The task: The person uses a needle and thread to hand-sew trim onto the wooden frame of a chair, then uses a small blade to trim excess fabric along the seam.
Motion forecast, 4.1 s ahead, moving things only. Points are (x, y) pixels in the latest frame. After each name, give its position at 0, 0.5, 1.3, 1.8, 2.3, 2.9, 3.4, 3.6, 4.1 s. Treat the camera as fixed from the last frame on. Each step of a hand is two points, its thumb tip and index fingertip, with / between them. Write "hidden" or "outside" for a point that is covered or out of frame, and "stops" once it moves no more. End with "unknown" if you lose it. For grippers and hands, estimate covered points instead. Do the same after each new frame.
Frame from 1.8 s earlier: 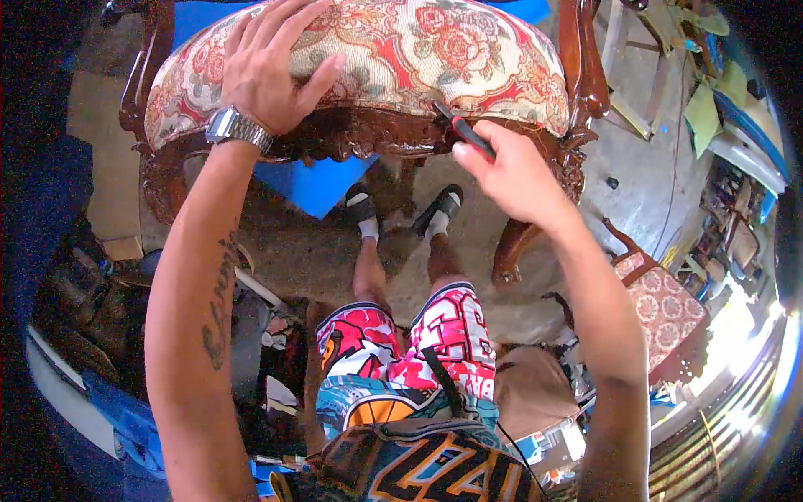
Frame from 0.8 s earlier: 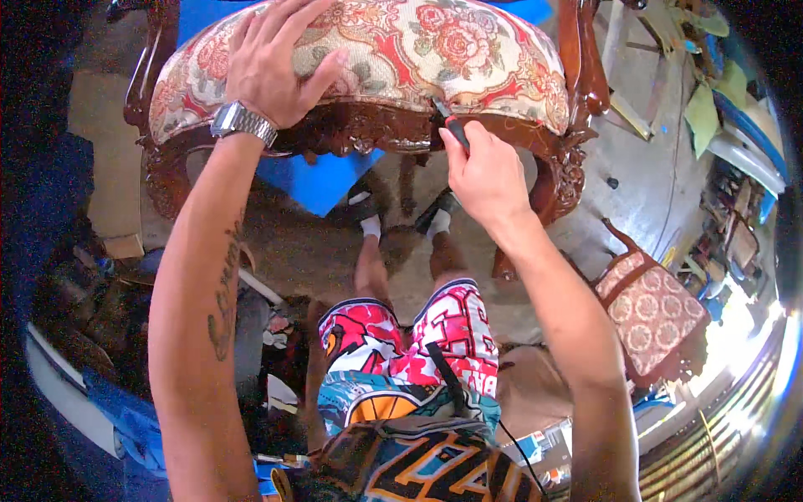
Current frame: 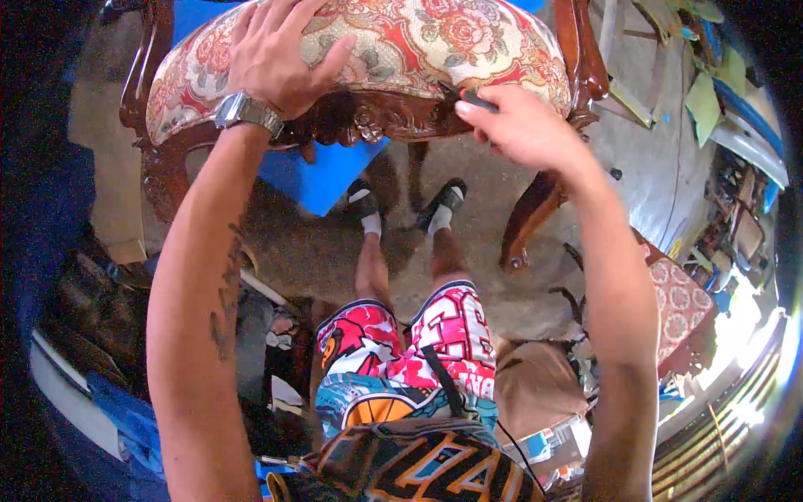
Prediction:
red and black pliers: (470, 99) (441, 108) (444, 108) (483, 115) (575, 259) (583, 89) (602, 84) (633, 100) (633, 100)
left hand: (338, 42)/outside (314, 40)/outside (325, 41)/outside (344, 35)/outside (301, 63)/(288, 10) (207, 93)/(190, 45) (232, 85)/(215, 38) (293, 83)/(279, 29) (440, 60)/(431, 3)
right hand: (454, 108)/(478, 125) (439, 126)/(456, 119) (449, 126)/(467, 114) (463, 117)/(471, 145) (568, 248)/(562, 249) (582, 82)/(584, 86) (608, 81)/(619, 85) (613, 118)/(610, 114) (587, 84)/(585, 89)

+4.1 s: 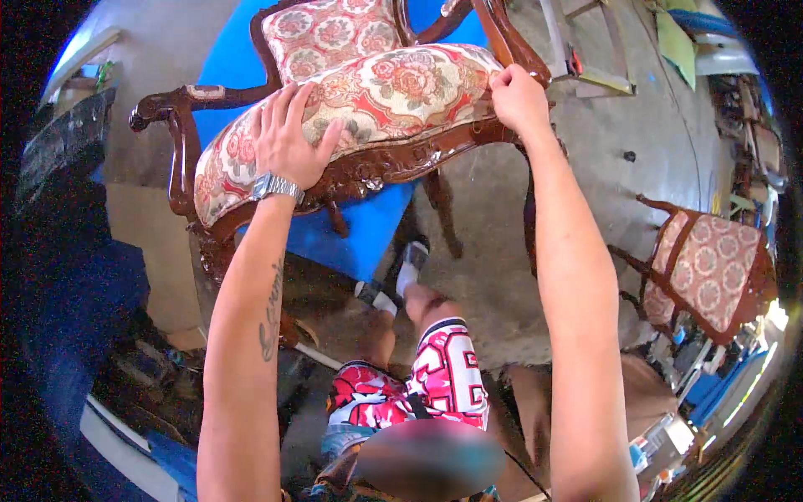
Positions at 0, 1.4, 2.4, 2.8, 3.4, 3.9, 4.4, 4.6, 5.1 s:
sewing needle with thread: hidden hidden hidden (410, 327) (453, 230) (452, 156) (449, 140) stops
left hand: (334, 120)/(307, 82) (332, 151)/(314, 99) (406, 158)/(418, 123) (401, 148)/(413, 122) (375, 161)/(399, 152) (375, 154)/(389, 137) (374, 149)/(402, 142) (377, 150)/(409, 143) (372, 150)/(399, 142)
right hand: (494, 73)/(501, 80) (490, 391)/(482, 396) (403, 370)/(400, 370) (408, 323)/(403, 330) (460, 238)/(455, 240) (460, 161)/(454, 168) (452, 146)/(452, 157) stops

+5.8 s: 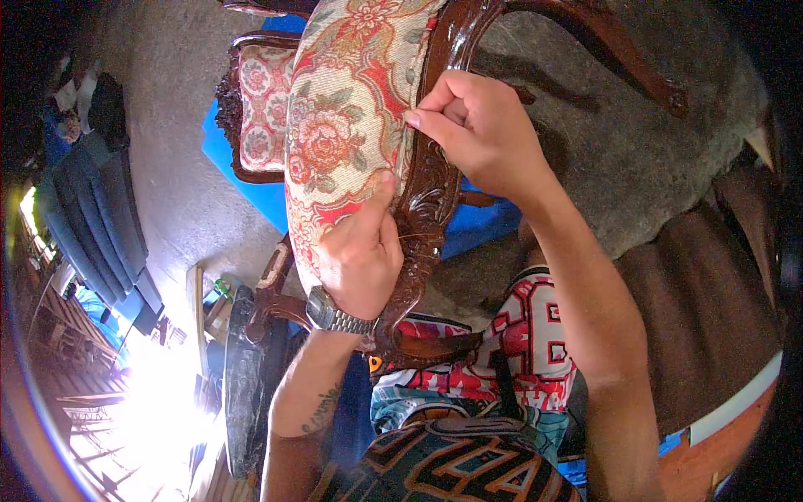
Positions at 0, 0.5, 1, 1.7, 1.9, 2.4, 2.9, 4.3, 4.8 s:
sewing needle with thread: (404, 117) (397, 124) (418, 117) hidden hidden hidden hidden (405, 135) (403, 133)
left hand: (378, 212)/(387, 178) (377, 212)/(387, 178) (406, 214)/(404, 180) (703, 310)/(757, 218) unknown
right hand: (414, 114)/(433, 118) (402, 128)/(422, 121) (426, 122)/(425, 116) (586, 147)/(590, 132) (436, 204)/(451, 177) (394, 196)/(404, 197) (640, 328)/(636, 321) (414, 141)/(423, 129) (416, 142)/(424, 132)

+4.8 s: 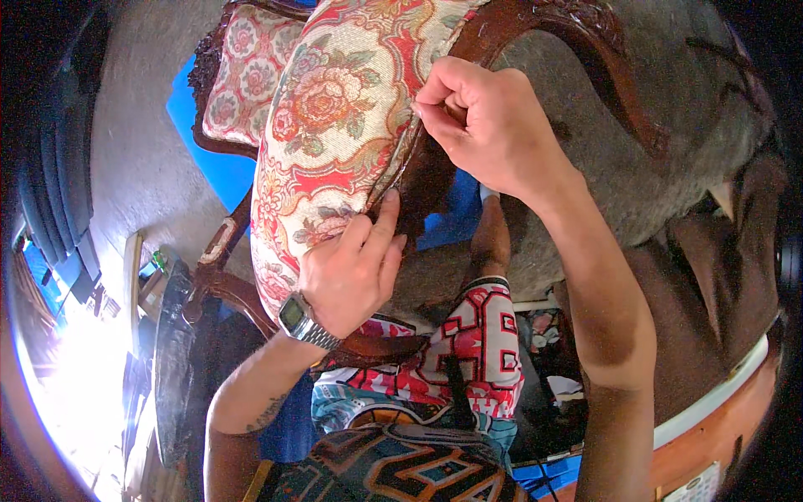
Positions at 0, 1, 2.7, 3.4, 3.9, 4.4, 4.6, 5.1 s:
sewing needle with thread: (413, 104) (421, 104) hidden hidden hidden hidden hidden (556, 347)
left hand: (394, 243)/(394, 192) (398, 243)/(397, 192) (535, 190)/(477, 145) unknown
right hand: (423, 116)/(436, 107) (427, 102)/(442, 101) (433, 119)/(441, 118) (386, 173)/(397, 154) (599, 293)/(564, 313) (555, 378)/(556, 380) (558, 362)/(552, 367) (560, 349)/(556, 361)

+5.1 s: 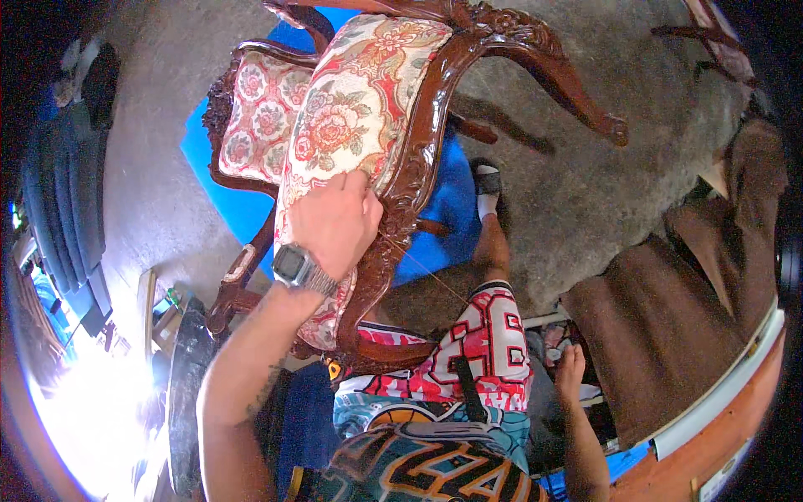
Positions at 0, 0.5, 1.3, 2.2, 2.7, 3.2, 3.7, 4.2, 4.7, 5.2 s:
sewing needle with thread: (565, 345) (577, 330) (582, 308) (407, 115) (402, 185) (404, 137) (401, 140) (400, 138) (390, 150) (392, 145)
left hand: (379, 191)/(359, 188) (365, 198)/(362, 176) (366, 230)/(350, 236) (369, 239)/(374, 228) (379, 247)/(383, 236) (350, 223)/(354, 213) (347, 224)/(348, 209) (346, 223)/(348, 209) (358, 231)/(357, 212) unknown
right hand: (568, 346)/(566, 358) (582, 331)/(576, 336) (584, 307)/(578, 308) (416, 127)/(421, 123) (412, 184)/(410, 170) (410, 140)/(422, 143) (409, 139)/(420, 144) (407, 138)/(421, 140) (395, 150)/(409, 147) (396, 146)/(409, 145)

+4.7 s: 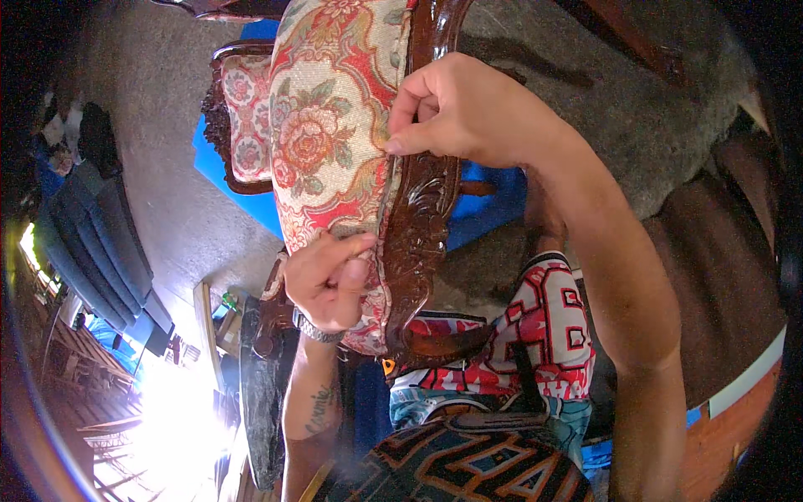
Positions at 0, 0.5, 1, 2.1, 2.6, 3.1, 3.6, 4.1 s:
sewing needle with thread: (388, 148) (389, 141) (391, 143) (478, 138) (553, 195) (593, 234) (617, 260) (410, 223)
right hand: (393, 148)/(412, 137) (393, 142)/(412, 134) (390, 145)/(414, 137) (498, 140)/(499, 98) (579, 389)/(569, 374) (679, 316)/(676, 308) (631, 267)/(628, 262) (429, 208)/(425, 194)

